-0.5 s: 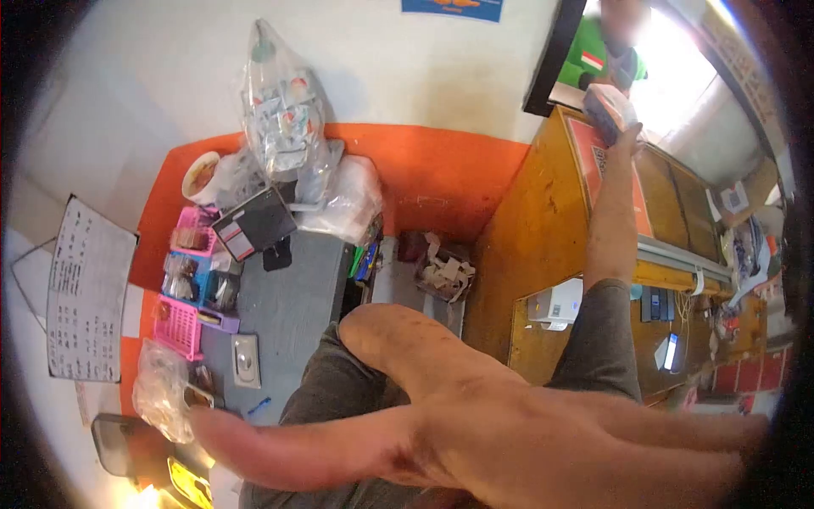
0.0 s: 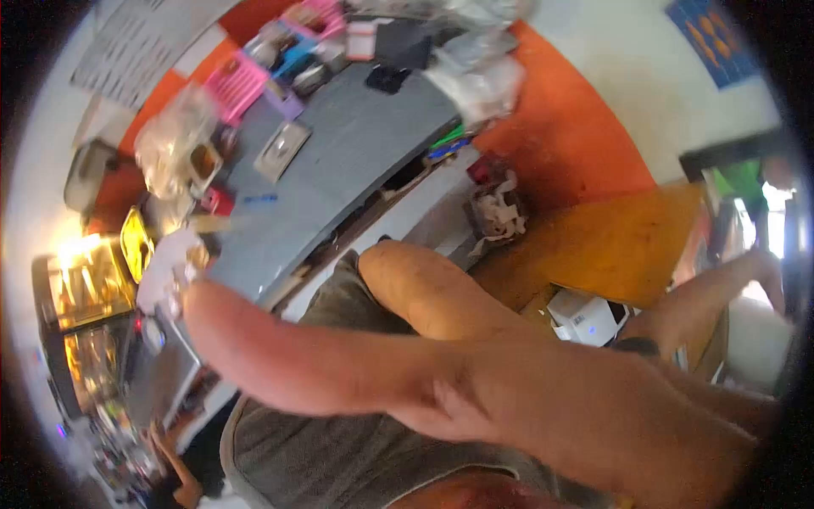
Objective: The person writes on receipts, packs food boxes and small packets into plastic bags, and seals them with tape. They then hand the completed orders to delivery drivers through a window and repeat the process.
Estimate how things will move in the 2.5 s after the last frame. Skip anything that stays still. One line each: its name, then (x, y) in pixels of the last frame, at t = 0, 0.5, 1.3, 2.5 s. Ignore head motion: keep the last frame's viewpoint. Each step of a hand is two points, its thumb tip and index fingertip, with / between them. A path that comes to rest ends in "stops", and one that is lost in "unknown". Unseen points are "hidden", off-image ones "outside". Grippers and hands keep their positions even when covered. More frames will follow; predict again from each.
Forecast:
blue pen: (261, 199) (261, 199) (277, 215) (275, 214)
white paper receipt: hidden hidden (185, 263) (249, 221)
left hand: (374, 449)/outside (187, 265)/(215, 230) (184, 268)/(178, 262) (265, 228)/(247, 222)
right hand: (698, 252)/(740, 234) (293, 203)/(299, 188) (263, 212)/(253, 205) (256, 212)/(262, 216)

